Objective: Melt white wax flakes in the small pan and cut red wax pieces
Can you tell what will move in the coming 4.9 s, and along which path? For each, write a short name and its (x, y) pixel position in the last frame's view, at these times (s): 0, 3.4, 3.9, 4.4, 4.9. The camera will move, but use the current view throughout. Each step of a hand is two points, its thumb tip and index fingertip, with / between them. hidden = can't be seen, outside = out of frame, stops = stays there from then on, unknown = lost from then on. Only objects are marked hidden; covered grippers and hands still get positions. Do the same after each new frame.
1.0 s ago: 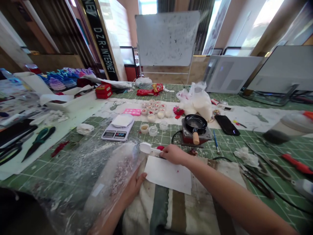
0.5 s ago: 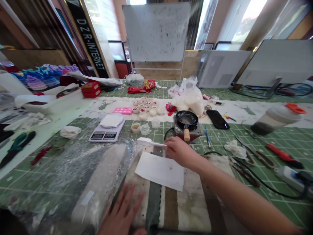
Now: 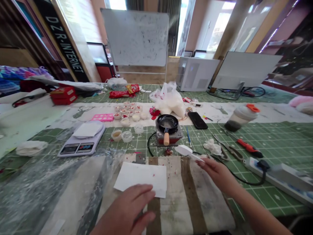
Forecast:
white plastic scoop: (187, 152) hidden hidden hidden (180, 91)
left hand: (147, 215)/(156, 196) (167, 76)/(174, 85) (171, 75)/(178, 85) (171, 77)/(178, 87) (170, 77)/(175, 87)

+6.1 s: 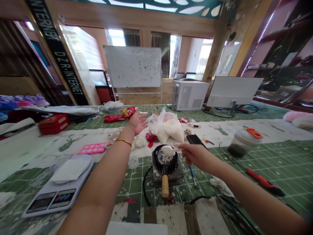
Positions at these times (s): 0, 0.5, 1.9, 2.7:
white plastic scoop: (170, 150) (172, 148) hidden (174, 126)
left hand: (138, 107)/(147, 114) (131, 111)/(138, 115) (160, 118)/(161, 119) (150, 112)/(153, 117)
right hand: (185, 153)/(177, 150) (188, 158)/(177, 149) (165, 118)/(167, 119) (186, 127)/(184, 125)

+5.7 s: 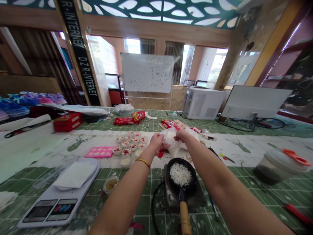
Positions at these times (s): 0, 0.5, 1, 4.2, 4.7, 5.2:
white plastic scoop: hidden hidden (177, 127) hidden hidden (187, 136)
plastic bag of white wax flakes: (174, 141) hidden hidden (184, 143) stops

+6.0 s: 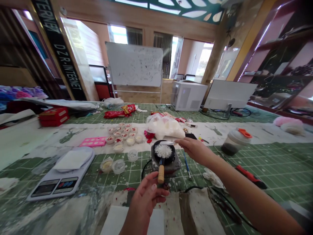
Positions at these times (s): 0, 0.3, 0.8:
white plastic scoop: (169, 143) (172, 129) hidden
right hand: (183, 146)/(174, 142) (182, 131)/(178, 128) (164, 120)/(166, 118)

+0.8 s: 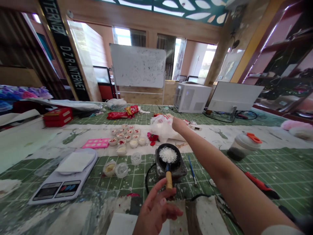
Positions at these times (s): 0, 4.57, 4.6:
left hand: (164, 195)/(166, 180) (131, 223)/(135, 218) (131, 223)/(135, 218)
right hand: (169, 123)/(171, 121) (214, 176)/(214, 172) (214, 176)/(214, 173)

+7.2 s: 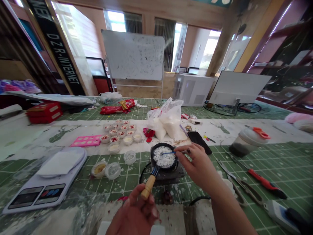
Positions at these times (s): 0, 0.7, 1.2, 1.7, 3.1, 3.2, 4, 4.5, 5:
thin blue paintbrush: (175, 153) (188, 153) (172, 160) (178, 158) (181, 156) (181, 162) (171, 158) (185, 161) (179, 157)
left hand: (131, 199)/(141, 187) (147, 201)/(147, 183) (148, 199)/(148, 184) (146, 198)/(146, 183) (148, 200)/(145, 185) (147, 199)/(145, 186) (145, 200)/(142, 184) stops
right hand: (182, 153)/(178, 155) (188, 155)/(186, 157) (181, 161)/(176, 160) (180, 159)/(176, 158) (185, 159)/(180, 159) (184, 161)/(179, 160) (178, 158)/(173, 157) (186, 161)/(182, 160) (184, 158)/(179, 157)

